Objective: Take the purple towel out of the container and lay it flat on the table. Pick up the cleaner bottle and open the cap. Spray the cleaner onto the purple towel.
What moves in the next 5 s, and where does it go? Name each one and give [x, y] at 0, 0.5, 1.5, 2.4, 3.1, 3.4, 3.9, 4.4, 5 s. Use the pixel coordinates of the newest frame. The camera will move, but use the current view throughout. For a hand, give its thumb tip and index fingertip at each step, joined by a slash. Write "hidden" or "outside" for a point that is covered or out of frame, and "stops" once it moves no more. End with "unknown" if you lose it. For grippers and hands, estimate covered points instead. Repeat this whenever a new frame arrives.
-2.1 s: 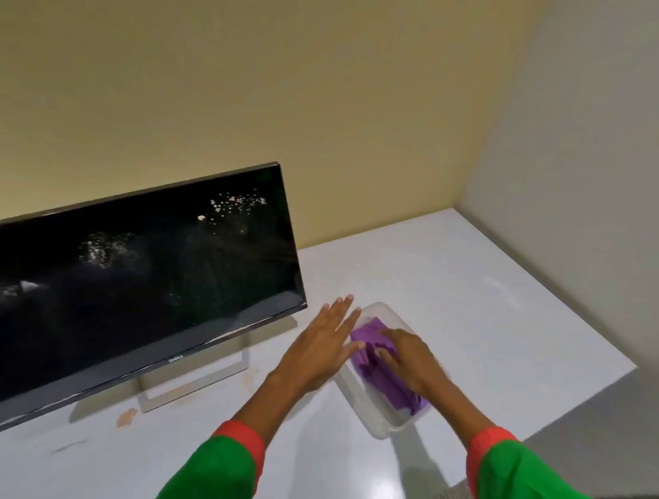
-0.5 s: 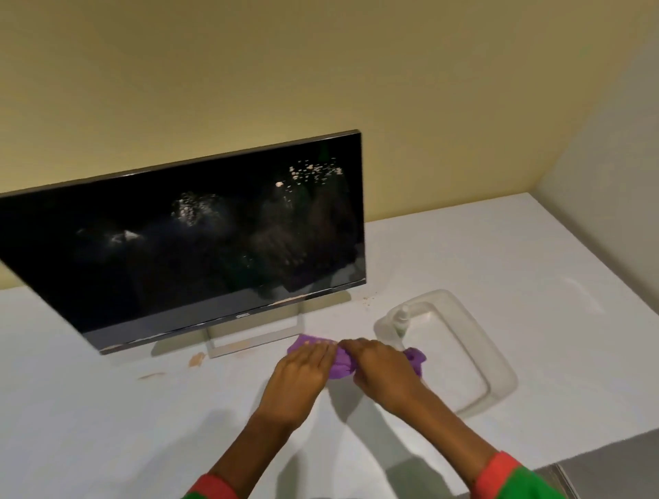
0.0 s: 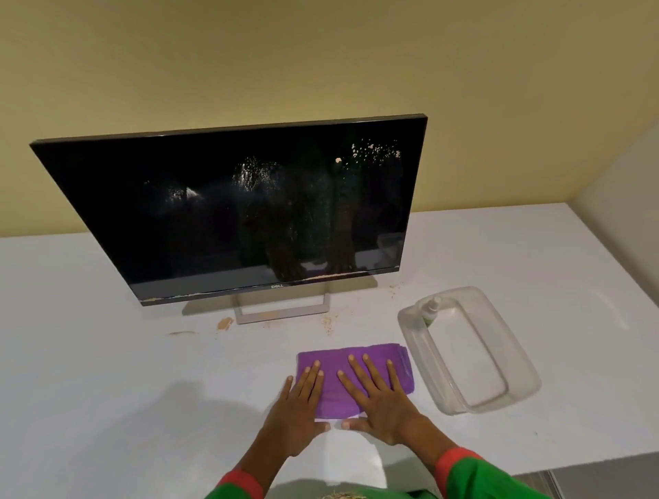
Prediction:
small cleaner spray bottle: [429, 313] [429, 313] [345, 364] [346, 399] [338, 387] [320, 382] [322, 377] [349, 370] [434, 365]
clear bottle cap: [436, 300] [436, 300] [321, 304] [267, 327] [294, 346] [292, 354] [288, 354] [298, 344] [395, 324]
left hand: [332, 449]/[316, 398] [317, 395]/[326, 361] [321, 300]/[339, 293] [275, 330]/[274, 323] [297, 349]/[296, 333] [295, 357]/[293, 341] [290, 356]/[289, 341] [302, 340]/[305, 323] [395, 327]/[398, 315]
right hand: [343, 416]/[347, 359] [440, 324]/[446, 309] [336, 320]/[319, 360] [342, 351]/[316, 377] [328, 390]/[320, 352] [311, 390]/[311, 362] [307, 388]/[311, 355] [339, 367]/[352, 328] [411, 376]/[431, 318]

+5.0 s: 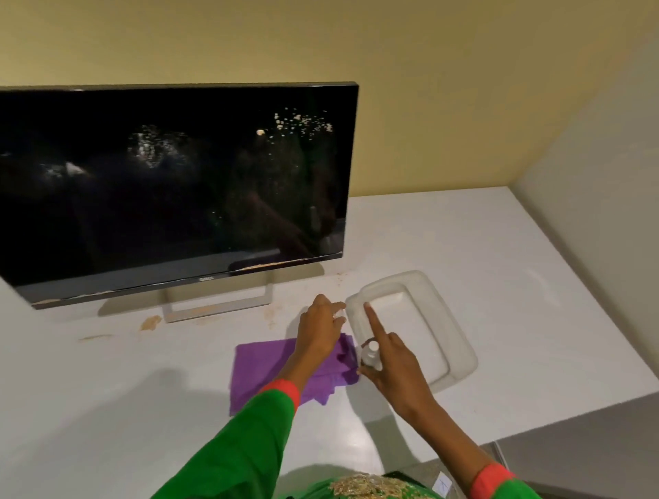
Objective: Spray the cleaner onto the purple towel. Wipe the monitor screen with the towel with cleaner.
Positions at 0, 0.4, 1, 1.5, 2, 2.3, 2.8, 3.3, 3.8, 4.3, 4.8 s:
purple towel: [282, 368] [282, 368] [282, 368] [282, 368] [283, 384] [206, 375] outside outside [26, 224] [40, 230] [83, 199]
small cleaner spray bottle: [371, 355] [367, 356] [368, 369] stops
left hand: [339, 316]/[343, 303] [337, 321]/[343, 313] [256, 341]/[258, 326] [234, 352]/[233, 337] [7, 313]/[6, 276] outside outside outside outside outside outside
right hand: [352, 366]/[370, 306] [355, 367]/[362, 308] [360, 367]/[368, 313] [326, 336]/[333, 297] [261, 377]/[269, 362] [205, 373]/[222, 350] outside outside [16, 257]/outside [46, 255]/outside [88, 227]/[42, 156]

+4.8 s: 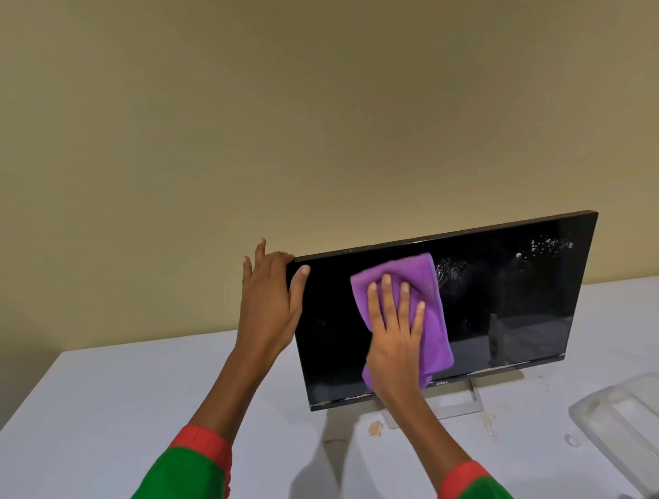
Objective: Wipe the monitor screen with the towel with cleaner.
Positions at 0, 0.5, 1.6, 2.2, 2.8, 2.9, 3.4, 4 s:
purple towel: [406, 317] [424, 297] [445, 309] [471, 330] [520, 328] [508, 317] [540, 319] [550, 316]
left hand: [300, 262]/[297, 254] [344, 262]/[337, 246] [404, 243]/[400, 236] [403, 246]/[403, 233] stops
right hand: [388, 338]/[378, 287] [402, 309]/[394, 260] [422, 314]/[429, 262] [445, 323]/[469, 278] [495, 315]/[532, 280] [486, 307]/[522, 266] [536, 307]/[575, 282] [545, 308]/[585, 281]

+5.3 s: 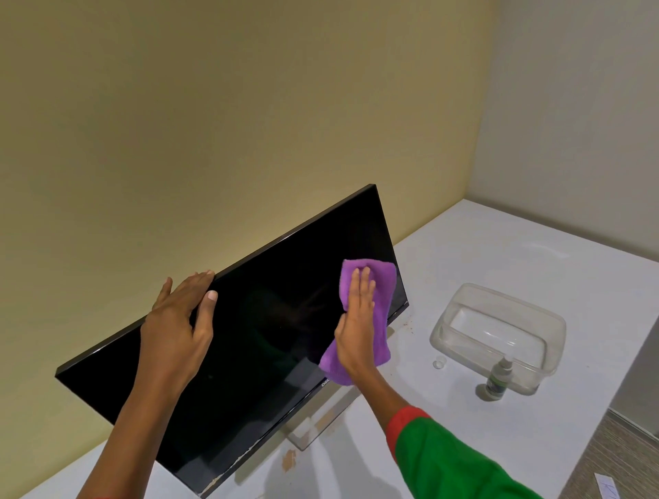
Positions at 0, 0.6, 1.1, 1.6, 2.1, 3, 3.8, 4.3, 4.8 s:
purple towel: [362, 317] [347, 301] [303, 334] [293, 365] [306, 363] [250, 391] [222, 370] [275, 342] [272, 314]
left hand: [211, 294]/[212, 271] [208, 296]/[206, 268] [117, 347]/[115, 329] [56, 375]/[69, 354] [50, 382]/[65, 354] [47, 387]/[68, 356] [54, 385]/[70, 353] [52, 388]/[67, 356] [44, 372]/[67, 357]
right hand: [349, 307]/[362, 270] [342, 324]/[324, 275] [298, 354]/[259, 336] [295, 398]/[241, 390] [310, 393]/[252, 388] [251, 424]/[193, 436] [209, 409]/[149, 411] [276, 370]/[214, 359] [270, 324]/[223, 299]

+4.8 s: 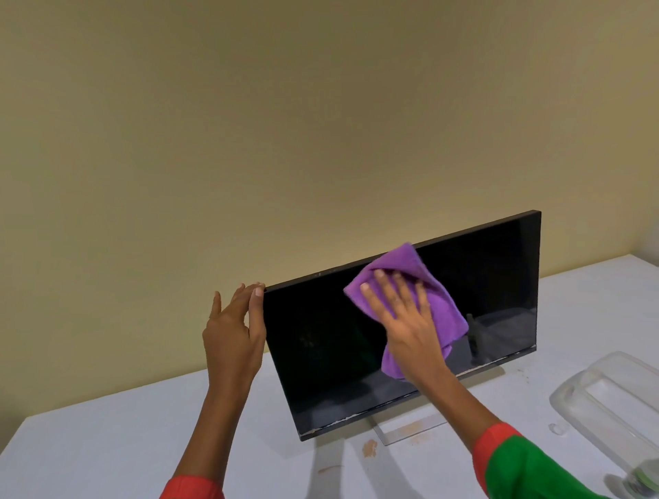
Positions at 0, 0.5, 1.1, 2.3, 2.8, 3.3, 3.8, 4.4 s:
purple towel: [408, 307] [436, 333] [456, 304] [482, 346] [510, 319] [449, 374] [485, 365] [467, 349]
left hand: [254, 291]/[261, 285] [368, 273]/[363, 255] [366, 267]/[366, 265] [398, 269]/[396, 243] [398, 274]/[395, 244] stops
right hand: [399, 315]/[372, 279] [424, 348]/[416, 302] [445, 312]/[441, 263] [467, 326]/[498, 294] [515, 304]/[545, 272] [444, 351]/[477, 320] [490, 345]/[521, 323] [464, 331]/[491, 298]

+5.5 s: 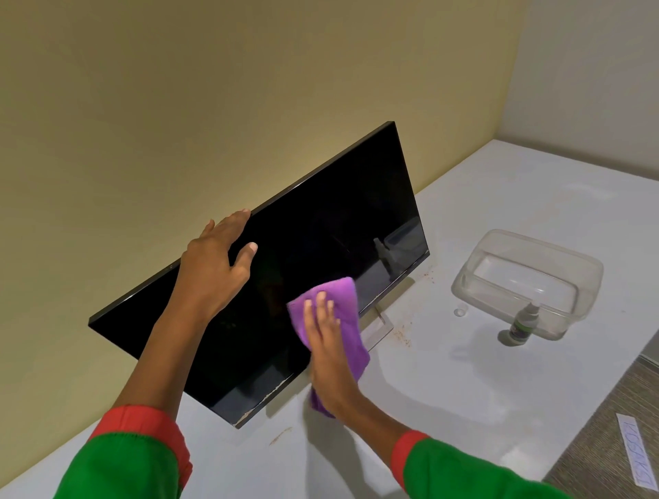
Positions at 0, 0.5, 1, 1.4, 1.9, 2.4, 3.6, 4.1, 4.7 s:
purple towel: [332, 335] [375, 294] [368, 223] [399, 273] [365, 305] [373, 294] [313, 321] [324, 301] [272, 312]
left hand: [250, 243]/[246, 207] [248, 241]/[244, 205] [250, 239]/[244, 203] [249, 242]/[245, 204] [172, 267]/[161, 264] [114, 309]/[118, 299] [100, 316]/[112, 298] [77, 320]/[109, 301] [80, 322]/[110, 303]
right hand: [311, 347]/[312, 299] [370, 275]/[386, 239] [364, 210]/[371, 164] [405, 252]/[424, 225] [347, 319]/[355, 276] [386, 319]/[336, 317] [319, 352]/[266, 357] [319, 324]/[280, 336] [258, 341]/[224, 350]

